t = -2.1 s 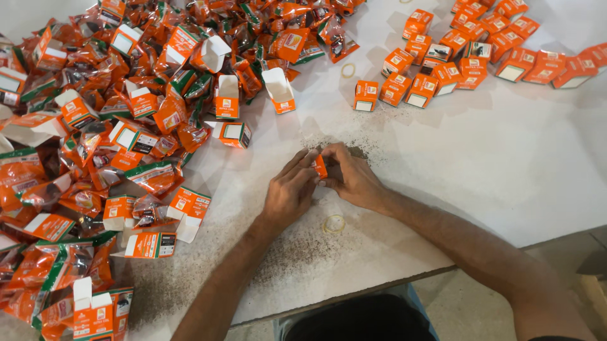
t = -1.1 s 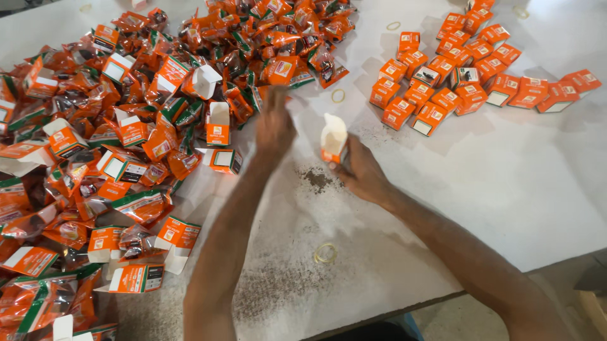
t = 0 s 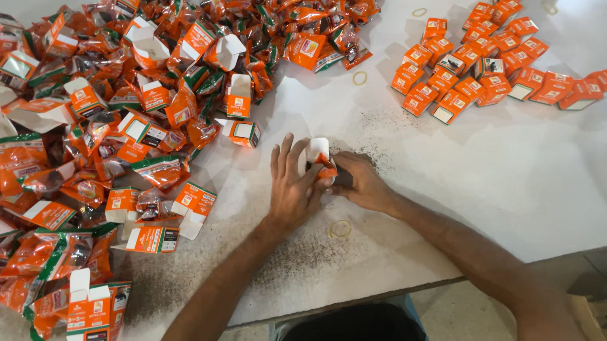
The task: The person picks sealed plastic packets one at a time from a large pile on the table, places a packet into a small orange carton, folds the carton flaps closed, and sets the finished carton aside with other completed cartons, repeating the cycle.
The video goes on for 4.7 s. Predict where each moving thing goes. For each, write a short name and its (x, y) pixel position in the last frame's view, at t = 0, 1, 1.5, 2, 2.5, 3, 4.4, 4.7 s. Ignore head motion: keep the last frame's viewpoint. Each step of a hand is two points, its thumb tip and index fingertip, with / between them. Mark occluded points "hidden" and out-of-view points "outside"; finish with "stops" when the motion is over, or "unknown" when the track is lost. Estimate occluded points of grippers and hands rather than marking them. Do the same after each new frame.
small orange carton: (322, 165) (319, 172) (321, 174) (330, 156) (394, 83) stops
small orange carton: (239, 99) (239, 99) (239, 99) (239, 99) (339, 142) (339, 142) (321, 162) (320, 163)
orange plastic packet: hidden hidden hidden hidden hidden (260, 77) (319, 162) (318, 163)
left hand: (329, 180)/(322, 165) (313, 168)/(315, 165) (320, 183)/(320, 171) (306, 182)/(302, 160) (320, 166)/(327, 139) (275, 93)/(270, 78) (315, 156)/(313, 151) (306, 156)/(313, 155)
right hand: (324, 193)/(325, 166) (327, 191)/(321, 169) (325, 188)/(334, 165) (337, 169)/(335, 156) (330, 170)/(338, 135) (333, 165)/(344, 133) (325, 182)/(325, 153) (326, 183)/(321, 159)

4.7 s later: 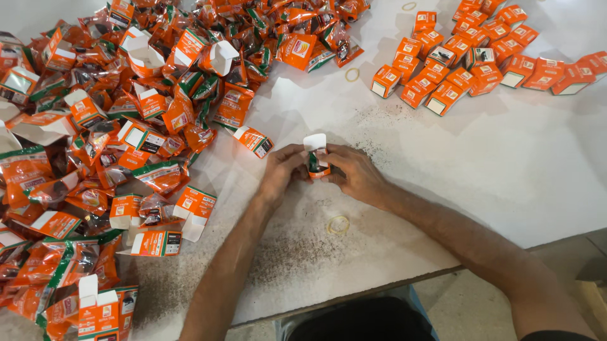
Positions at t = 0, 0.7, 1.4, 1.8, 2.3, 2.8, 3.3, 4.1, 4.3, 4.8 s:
small orange carton: (318, 161) (322, 163) (394, 98) stops
small orange carton: (253, 141) (253, 141) (271, 139) (314, 157) (316, 163) (314, 159) (312, 159) (314, 159) (319, 160) (322, 159)
orange plastic packet: (232, 105) (232, 105) (232, 105) (237, 97) (278, 146) (313, 160) (313, 160) (314, 160) hidden hidden
left hand: (303, 155)/(310, 154) (320, 171)/(319, 160) (287, 152)/(271, 123) (255, 110)/(229, 82) (280, 156)/(275, 141) (317, 173)/(314, 160) (313, 154)/(308, 151) (305, 152)/(308, 153) (309, 154)/(312, 144) (319, 171)/(316, 162)
right hand: (325, 181)/(318, 157) (322, 178)/(328, 155) (332, 156)/(335, 128) (323, 173)/(324, 143) (321, 182)/(322, 155) (319, 183)/(321, 154) (321, 178)/(323, 143) (329, 174)/(317, 151) (329, 173)/(324, 157) (323, 173)/(329, 153)

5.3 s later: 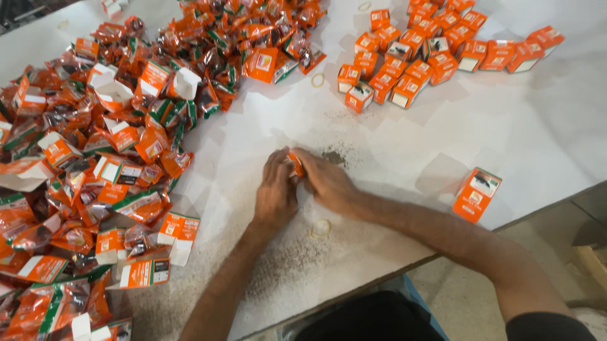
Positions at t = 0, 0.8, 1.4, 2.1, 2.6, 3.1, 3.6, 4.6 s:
small orange carton: (296, 164) (423, 96) stops
small orange carton: (476, 195) (466, 198) (293, 165) (296, 167) (294, 170) (291, 173) (292, 176) (298, 178)
orange plastic packet: hidden hidden (175, 151) (260, 173) (297, 173) (294, 172) (291, 178) hidden
left hand: (291, 176)/(286, 158) (402, 111)/(377, 74) (212, 156)/(184, 143) (269, 180)/(253, 166) (293, 184)/(291, 168) (290, 172)/(289, 170) (280, 174)/(287, 169) (296, 196)/(293, 181)
right hand: (304, 185)/(295, 151) (456, 190)/(462, 163) (311, 171)/(299, 150) (298, 182)/(298, 156) (299, 195)/(294, 161) (297, 191)/(300, 158) (301, 192)/(293, 171) (302, 191)/(297, 179)

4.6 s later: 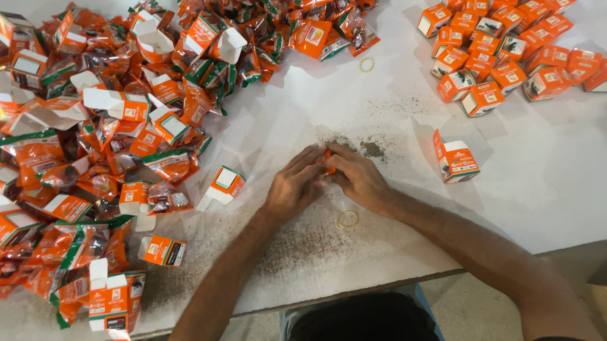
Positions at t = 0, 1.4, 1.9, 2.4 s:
small orange carton: (328, 163) (397, 83) stops
small orange carton: (227, 185) (314, 164) (323, 161) (318, 162)
orange plastic packet: hidden (279, 167) (320, 168) (316, 164)
left hand: (323, 182)/(324, 165) (286, 173)/(275, 163) (318, 169)/(318, 159) (316, 155)/(315, 153)
right hand: (329, 177)/(327, 165) (324, 185)/(324, 156) (319, 185)/(322, 158) (324, 180)/(327, 149)

